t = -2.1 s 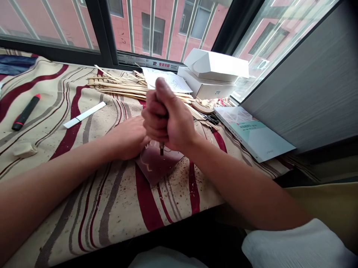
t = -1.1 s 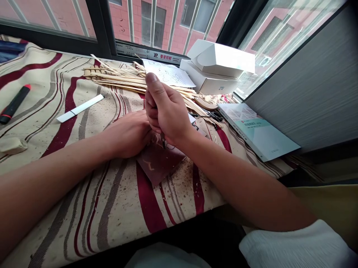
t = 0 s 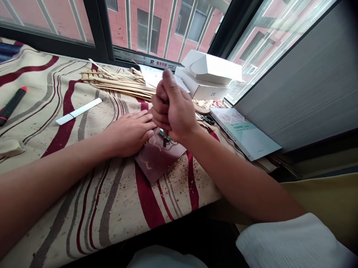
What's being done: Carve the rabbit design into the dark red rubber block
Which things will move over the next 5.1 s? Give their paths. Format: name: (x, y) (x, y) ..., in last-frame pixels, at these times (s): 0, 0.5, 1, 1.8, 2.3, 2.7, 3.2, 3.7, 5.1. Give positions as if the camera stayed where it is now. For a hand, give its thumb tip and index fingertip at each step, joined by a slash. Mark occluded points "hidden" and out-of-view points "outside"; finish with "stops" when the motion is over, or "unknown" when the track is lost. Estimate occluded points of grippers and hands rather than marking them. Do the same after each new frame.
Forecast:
gray-handled carving knife: (166, 121) (159, 125) (159, 124) (158, 125) (161, 126) (163, 127) (166, 127) (167, 125) (163, 125)
right hand: (174, 49)/(172, 101) (147, 62)/(155, 107) (144, 68)/(155, 105) (145, 76)/(154, 105) (152, 71)/(156, 111) (147, 70)/(155, 111) (171, 81)/(167, 109) (180, 65)/(169, 106) (165, 81)/(163, 109)

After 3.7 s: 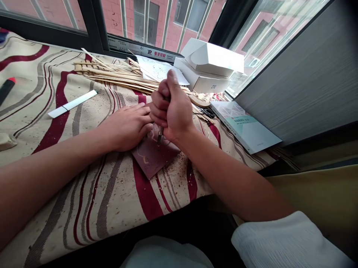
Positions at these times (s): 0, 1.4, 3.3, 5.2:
gray-handled carving knife: (163, 118) (160, 119) (157, 122) hidden
right hand: (176, 51)/(165, 97) (161, 71)/(159, 102) (159, 70)/(156, 104) unknown

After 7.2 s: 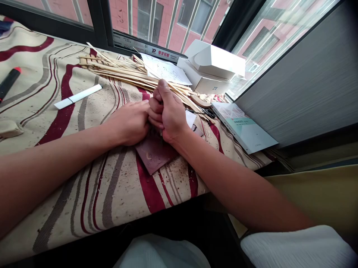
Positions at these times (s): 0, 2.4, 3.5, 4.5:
dark red rubber block: (157, 144) (157, 138) (164, 134) (161, 127)
gray-handled carving knife: hidden hidden (186, 107) (117, 101)
left hand: (152, 121)/(156, 118) (154, 121)/(162, 116) (160, 112)/(164, 113) (123, 105)/(103, 109)

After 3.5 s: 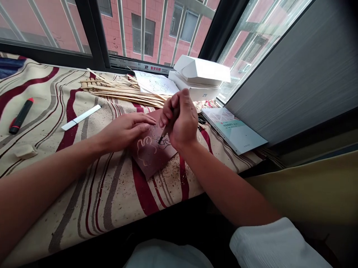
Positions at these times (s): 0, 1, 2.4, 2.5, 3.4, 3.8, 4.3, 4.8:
gray-handled carving knife: (170, 122) (115, 118) hidden hidden hidden hidden hidden hidden
left hand: (151, 126)/(156, 125) (120, 121)/(103, 125) (141, 136)/(144, 129) stops
right hand: (194, 78)/(176, 104) (180, 149)/(176, 141) (182, 163)/(172, 155) (183, 163)/(173, 155) (183, 164)/(170, 153) stops

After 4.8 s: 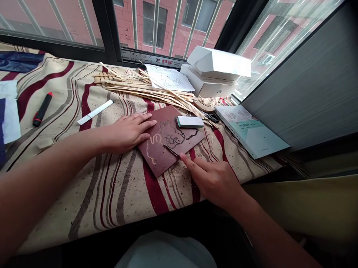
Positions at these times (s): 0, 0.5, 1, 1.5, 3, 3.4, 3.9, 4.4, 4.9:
right hand: (191, 163)/(177, 151) (190, 162)/(176, 150) (189, 168)/(177, 149) (194, 164)/(193, 165) (196, 173)/(191, 180) (200, 173)/(195, 177) (202, 177)/(195, 183) (197, 173)/(194, 183) (193, 167)/(192, 171)

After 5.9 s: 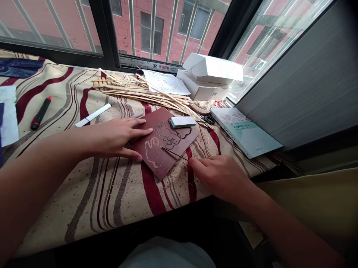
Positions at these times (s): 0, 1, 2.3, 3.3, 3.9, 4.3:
thin dark metal carving tool: (180, 156) (182, 162) (185, 164) (184, 161) (186, 160) (188, 160)
left hand: (142, 157)/(151, 130) (148, 155)/(151, 130) (156, 157)/(152, 129) (156, 159)/(156, 134) (156, 158)/(155, 132) (153, 157)/(155, 133)
right hand: (200, 165)/(193, 168) (195, 175)/(190, 172) (205, 181)/(196, 177) (201, 178)/(189, 161) (202, 177)/(190, 161) (205, 175)/(191, 160)

